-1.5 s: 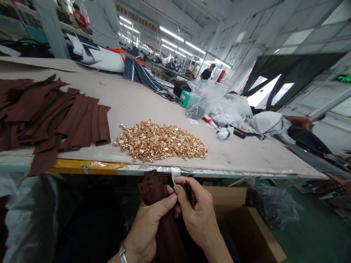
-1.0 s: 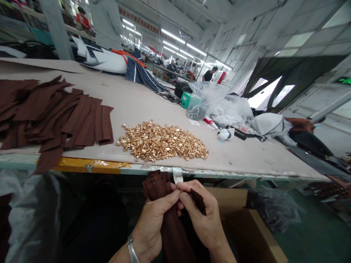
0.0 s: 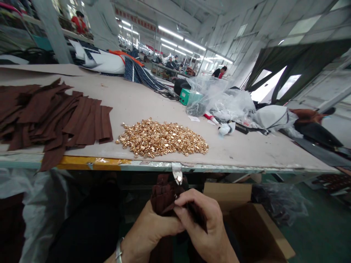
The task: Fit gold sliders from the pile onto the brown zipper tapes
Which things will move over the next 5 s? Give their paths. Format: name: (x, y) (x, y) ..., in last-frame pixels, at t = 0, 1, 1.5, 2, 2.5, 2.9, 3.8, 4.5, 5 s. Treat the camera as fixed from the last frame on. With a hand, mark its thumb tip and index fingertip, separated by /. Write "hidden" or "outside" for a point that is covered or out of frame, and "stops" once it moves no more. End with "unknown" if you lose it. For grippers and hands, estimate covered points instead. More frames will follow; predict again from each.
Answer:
bundle of brown zipper tapes: (164, 199) (161, 203) (158, 198) (156, 187) (159, 179) (160, 179) (159, 182) (166, 195) (158, 191)
bundle of brown zipper tapes with sliders: (196, 215) (204, 212) (205, 219) (201, 200) (196, 190) (196, 187) (195, 182) (195, 178) (203, 187)
gold zipper slider: (179, 178) (179, 178) (179, 178) (179, 178) (179, 178) (179, 178) (179, 179) (190, 197) hidden
single brown zipper tape: hidden (177, 226) (177, 225) (178, 220) (177, 209) (177, 208) (181, 203) (188, 211) hidden
left hand: (190, 225)/(188, 205) (182, 205)/(179, 198) (178, 199)/(173, 195) (174, 188)/(174, 200) (179, 185)/(176, 194) (181, 183)/(179, 191) (177, 180)/(174, 191) (187, 200)/(181, 201) (177, 194)/(172, 200)
right hand: (180, 209)/(177, 209) (187, 208)/(183, 199) (188, 209)/(185, 211) (191, 188)/(187, 202) (183, 187)/(185, 199) (183, 185)/(183, 198) (181, 169)/(186, 180) (176, 179)/(185, 184) (183, 151)/(188, 158)

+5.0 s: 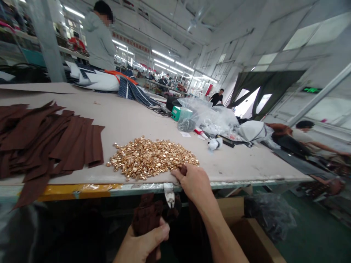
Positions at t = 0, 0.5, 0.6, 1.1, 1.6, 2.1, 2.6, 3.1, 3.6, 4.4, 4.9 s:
bundle of brown zipper tapes: (148, 218) (144, 219) (144, 223) (143, 225) (151, 228) (156, 229) (144, 227) (146, 219) (144, 215) (146, 204) (148, 203)
bundle of brown zipper tapes with sliders: (193, 208) (198, 203) (193, 211) (184, 208) (198, 225) (184, 236) (195, 226) (196, 240) (191, 232) (187, 213) (186, 210)
single brown zipper tape: hidden hidden hidden hidden hidden hidden (169, 259) (167, 251) (169, 247) (168, 238) (168, 237)
left hand: (168, 220)/(163, 227) (166, 222)/(162, 229) (166, 222)/(162, 229) (165, 226)/(162, 232) (173, 234)/(167, 242) (182, 254)/(177, 232) (171, 229)/(166, 224) (166, 222)/(163, 237) (166, 217)/(164, 228) (167, 207)/(165, 217) (169, 206)/(168, 213)
right hand: (174, 171)/(179, 178) (181, 197)/(180, 195) (178, 208)/(179, 201) (170, 202)/(176, 195) (171, 229)/(176, 225) (161, 245)/(167, 242) (174, 229)/(177, 230) (176, 234)/(174, 237) (171, 229)/(176, 234) (175, 213)/(179, 223) (174, 209)/(175, 222)

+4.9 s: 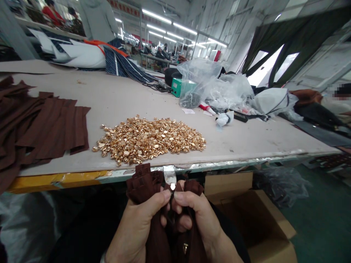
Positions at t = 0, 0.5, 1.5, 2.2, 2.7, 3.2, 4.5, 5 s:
bundle of brown zipper tapes: (145, 188) (146, 189) (146, 192) (152, 207) (141, 210) (145, 206) (152, 211) (157, 214)
bundle of brown zipper tapes with sliders: (192, 196) (192, 194) (187, 183) (203, 185) (193, 195) (196, 208) (204, 217) (193, 229)
gold zipper slider: hidden hidden hidden hidden hidden (174, 195) (173, 187) (173, 187)
single brown zipper tape: (171, 226) (173, 226) (173, 208) hidden hidden hidden hidden hidden
left hand: (172, 191)/(170, 199) (173, 189)/(170, 197) (168, 191)/(166, 214) (175, 213)/(172, 218) (168, 211)/(163, 217) (168, 209)/(167, 211) (176, 217)/(173, 225) (185, 241)/(182, 223)
right hand: (177, 195)/(180, 209) (177, 193)/(180, 205) (173, 167)/(180, 177) (178, 174)/(189, 182) (179, 155)/(176, 153) (176, 201)/(174, 196) (176, 215)/(175, 207) (163, 236)/(172, 238)

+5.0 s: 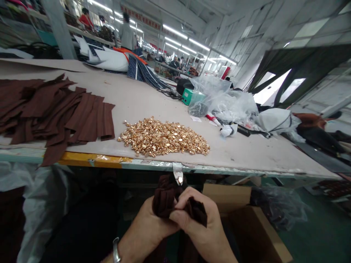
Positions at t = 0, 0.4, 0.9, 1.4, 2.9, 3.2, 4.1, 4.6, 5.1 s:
bundle of brown zipper tapes: (165, 199) (155, 197) (157, 192) (158, 179) (160, 177) (159, 177) (157, 176) (159, 177) (157, 180)
bundle of brown zipper tapes with sliders: (196, 212) (200, 206) (203, 206) (198, 192) (197, 186) (198, 188) (198, 186) (200, 183) (194, 180)
single brown zipper tape: hidden (174, 229) (174, 226) (177, 211) (178, 206) (178, 207) (178, 207) (180, 205) (179, 188)
left hand: (188, 224)/(186, 210) (176, 200)/(174, 199) (181, 198)/(177, 191) (178, 187)/(178, 195) (182, 181)/(182, 186) (182, 180)/(182, 181) (180, 182)/(182, 182) (181, 180)/(180, 180) (177, 183)/(174, 186)
right hand: (172, 214)/(178, 217) (180, 202)/(180, 207) (180, 205)/(183, 198) (186, 190)/(186, 201) (181, 179)/(181, 192) (182, 182)/(184, 193) (183, 183)/(185, 193) (183, 175)/(185, 185) (185, 149)/(188, 158)

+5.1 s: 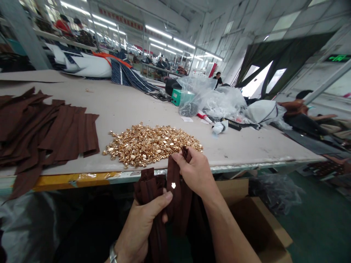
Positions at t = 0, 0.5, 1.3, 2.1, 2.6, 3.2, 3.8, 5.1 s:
bundle of brown zipper tapes: (149, 192) (155, 204) (147, 206) (151, 203) (152, 201) (159, 206) (155, 213) (147, 199)
bundle of brown zipper tapes with sliders: (188, 186) (185, 187) (185, 187) (197, 209) (186, 206) (189, 203) (199, 207) (198, 204)
gold zipper slider: hidden hidden hidden (178, 202) (172, 189) (174, 190) (174, 187) (174, 187)
single brown zipper tape: hidden hidden hidden hidden hidden hidden (174, 217) (175, 231)
left hand: (171, 191)/(169, 195) (179, 209)/(174, 216) (169, 207)/(167, 213) (174, 204)/(173, 206) (173, 204)/(169, 220) (177, 209)/(172, 222) (182, 226)/(177, 206) (168, 200)/(168, 220)
right hand: (176, 154)/(180, 163) (165, 198)/(174, 201) (173, 156)/(176, 160) (177, 206)/(181, 208) (175, 197)/(171, 194) (168, 201)/(168, 191) (176, 208)/(180, 194) (185, 198)/(178, 208)

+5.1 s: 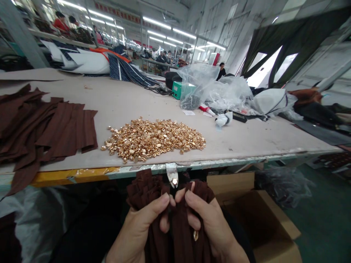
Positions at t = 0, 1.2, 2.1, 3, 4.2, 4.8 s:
bundle of brown zipper tapes: (146, 194) (152, 182) (151, 179) (148, 181) (149, 184) (151, 188)
bundle of brown zipper tapes with sliders: (200, 199) (194, 186) (193, 185) (193, 186) (192, 183) (184, 189)
single brown zipper tape: (175, 226) (174, 216) (174, 214) (174, 214) (176, 209) (175, 210)
left hand: (168, 195)/(168, 215) (174, 188)/(173, 197) (174, 181)/(173, 192) (173, 185)/(171, 197) (171, 184)/(169, 194) (175, 192)/(171, 193)
right hand: (186, 192)/(179, 203) (179, 187)/(182, 200) (179, 182)/(180, 196) (178, 183)/(180, 198) (175, 173)/(181, 183) (165, 173)/(168, 181)

